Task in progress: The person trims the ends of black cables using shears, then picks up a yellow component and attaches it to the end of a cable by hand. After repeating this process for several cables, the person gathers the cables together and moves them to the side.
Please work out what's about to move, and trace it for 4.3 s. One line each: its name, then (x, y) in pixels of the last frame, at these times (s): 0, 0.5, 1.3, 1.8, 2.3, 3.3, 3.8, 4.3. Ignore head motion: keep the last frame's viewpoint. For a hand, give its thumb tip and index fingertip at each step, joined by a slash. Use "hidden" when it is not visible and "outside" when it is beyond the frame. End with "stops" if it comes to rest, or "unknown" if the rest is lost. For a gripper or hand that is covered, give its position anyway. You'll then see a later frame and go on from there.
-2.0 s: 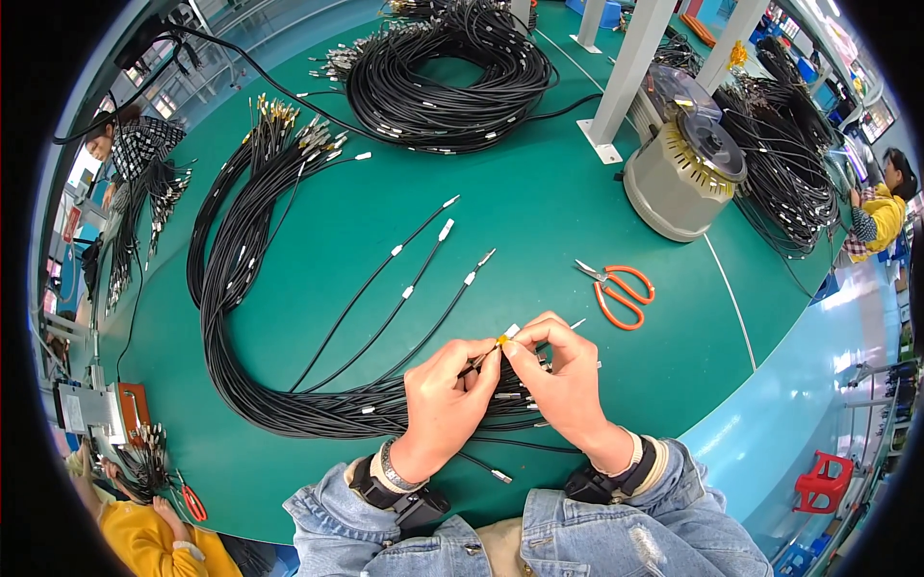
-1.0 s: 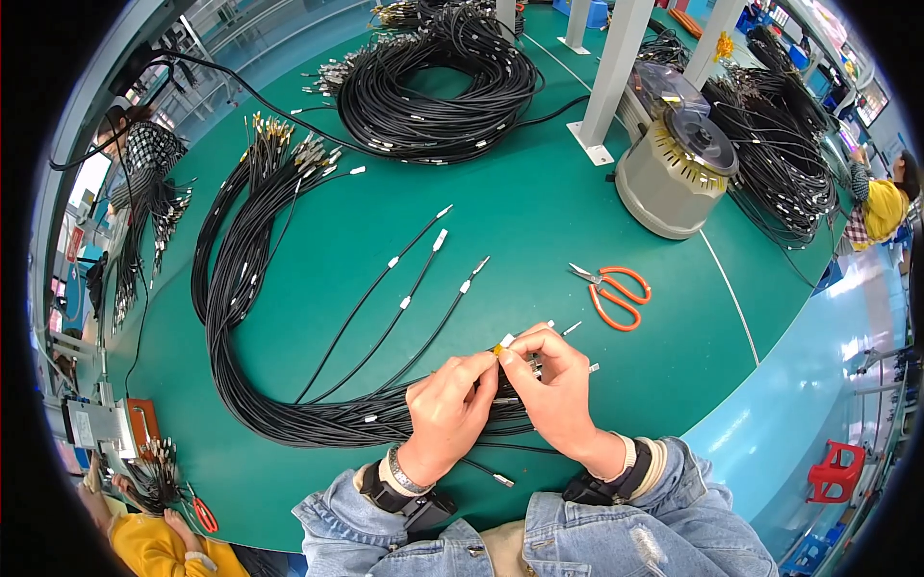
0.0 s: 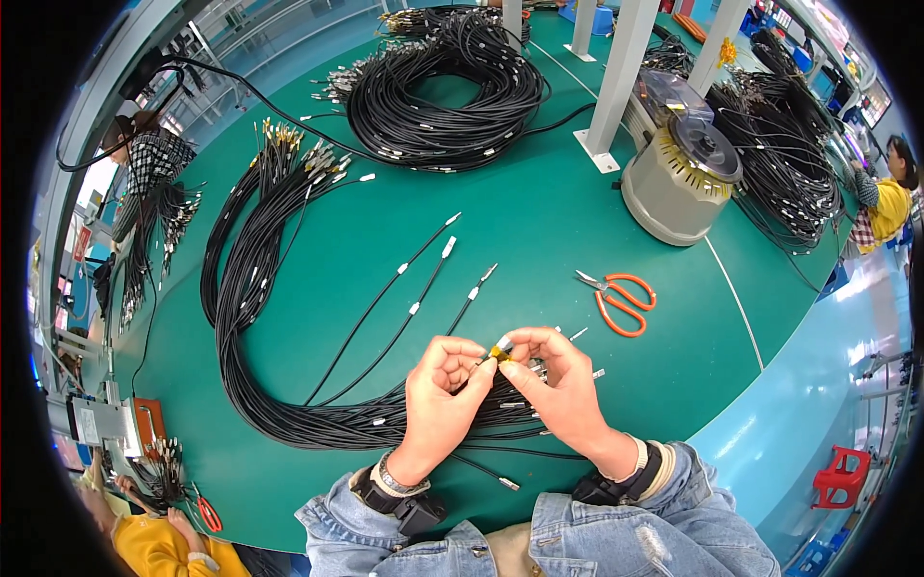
black cable with metal connector: (484, 359) (491, 362) (496, 365) (491, 368) (493, 375) (496, 372) stops
small yellow tape piece: (498, 353) (500, 356) (502, 361) (496, 365) (510, 366) stops
left hand: (489, 366)/(485, 355) (490, 367)/(486, 365) (489, 366)/(501, 381) (487, 370)/(497, 391) (509, 379)/(502, 356) (498, 378)/(491, 371) stops
right hand: (505, 369)/(507, 352) (509, 367)/(510, 363) (509, 366)/(507, 366) (509, 367)/(495, 357) (522, 360)/(510, 355) stops

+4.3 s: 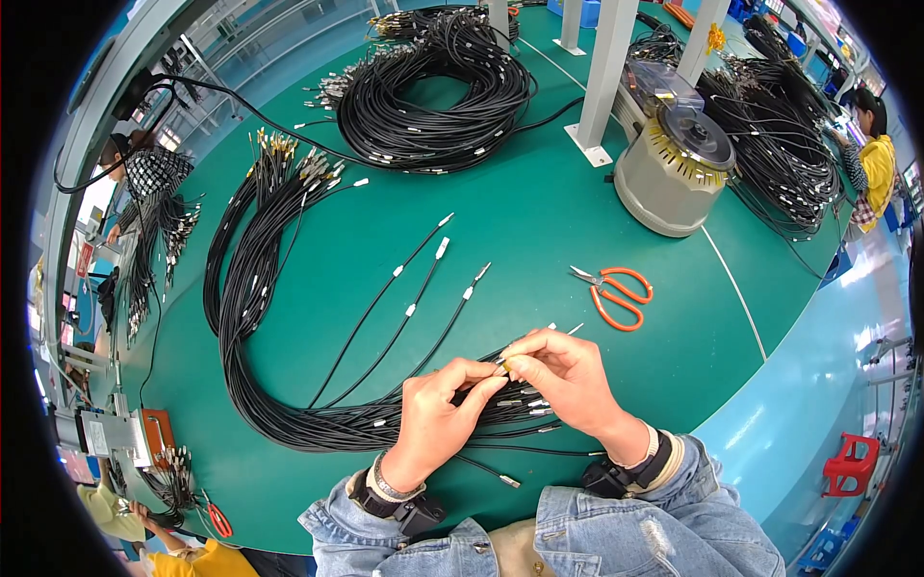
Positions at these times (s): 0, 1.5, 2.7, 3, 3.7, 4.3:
black cable with metal connector: (449, 322) (449, 322) (486, 357) (512, 363) (505, 357) (517, 347)
left hand: (497, 380)/(491, 372) (504, 374)/(499, 364) (475, 376)/(467, 368) (529, 360)/(526, 350) (510, 359)/(504, 354) (513, 357)/(512, 348)
right hand: (515, 364)/(504, 357) (513, 359)/(515, 369) (540, 330)/(531, 329) (539, 346)/(529, 339) (550, 330)/(542, 319) (626, 278)/(616, 279)

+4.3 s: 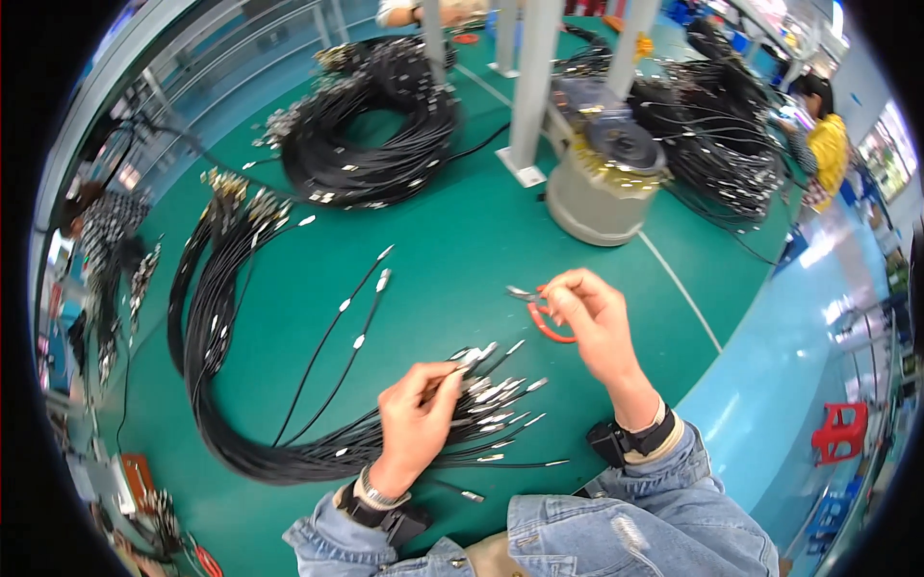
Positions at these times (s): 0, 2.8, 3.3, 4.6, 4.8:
black cable with metal connector: (459, 369) (446, 394) (470, 372) (445, 382) (447, 380)
right hand: (559, 293)/(550, 295) (473, 382)/(476, 381) (472, 383)/(477, 384) (472, 383)/(468, 371) (470, 385)/(465, 368)

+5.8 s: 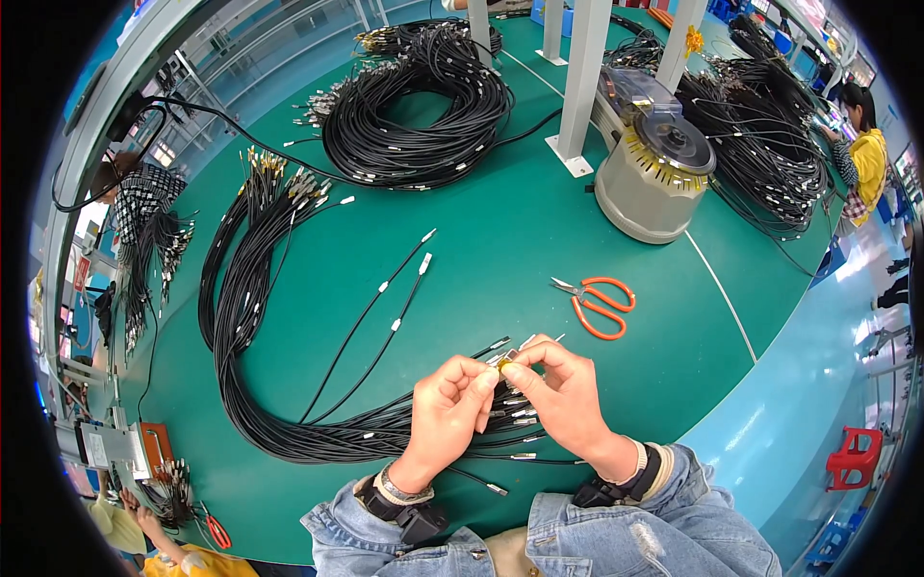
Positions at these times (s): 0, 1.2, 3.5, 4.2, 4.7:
black cable with metal connector: (494, 369) (500, 373) (503, 378) (511, 373) (513, 378)
small yellow tape piece: (502, 365) (514, 370) (520, 372) stops
left hand: (491, 372)/(494, 382) (510, 375)/(514, 377) (506, 382)/(507, 375) stops

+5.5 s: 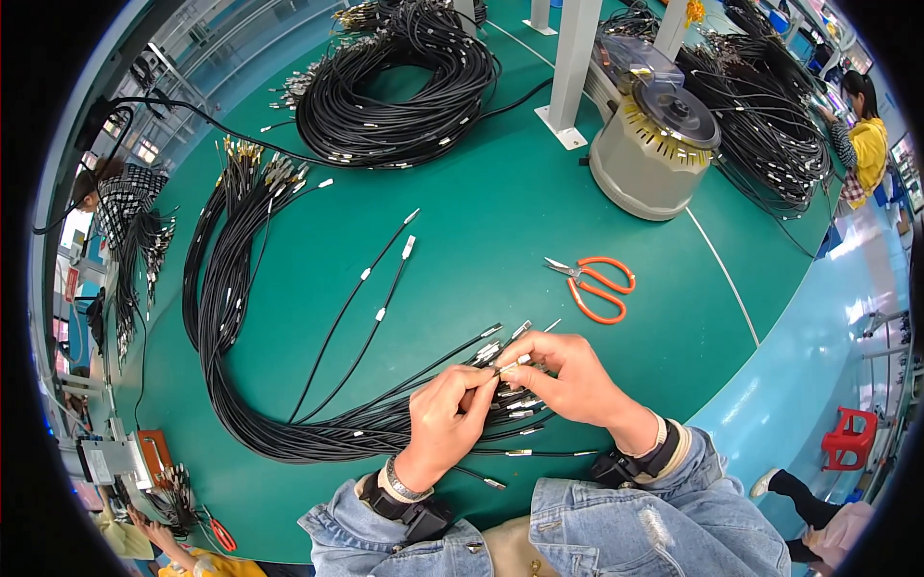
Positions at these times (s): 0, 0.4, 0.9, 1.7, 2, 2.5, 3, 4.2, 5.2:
black cable with metal connector: (378, 317) (378, 317) (378, 317) (378, 317) (378, 317) (417, 296) (468, 381) (478, 356) (468, 365)
right hand: (509, 371)/(500, 363) (509, 376)/(503, 368) (508, 380)/(501, 372) (511, 377)/(503, 372) (515, 373)/(510, 365) (523, 341)/(517, 330) (496, 355)/(489, 346) (736, 147)/(728, 150) (530, 344)/(532, 341)

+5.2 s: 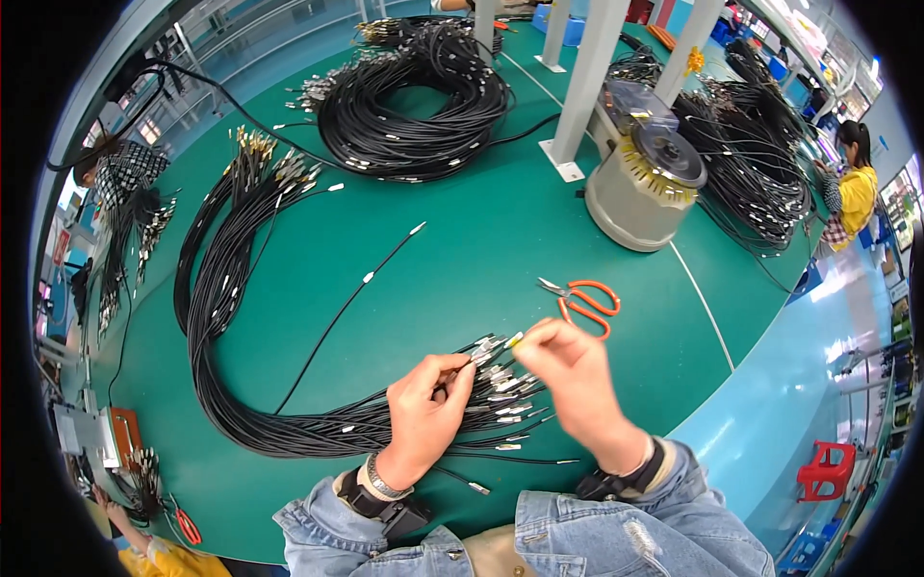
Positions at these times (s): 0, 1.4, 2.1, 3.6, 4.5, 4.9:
black cable with metal connector: (462, 368) (459, 375) (475, 366) (467, 370) (467, 381) (463, 389)
small yellow tape piece: (511, 343) (477, 361) (482, 361) (475, 367) (472, 377) (468, 386)
right hand: (523, 349)/(525, 347) (483, 367)/(483, 368) (482, 369)/(485, 370) (480, 372)/(480, 374) (476, 381)/(477, 377) (475, 385)/(466, 378)

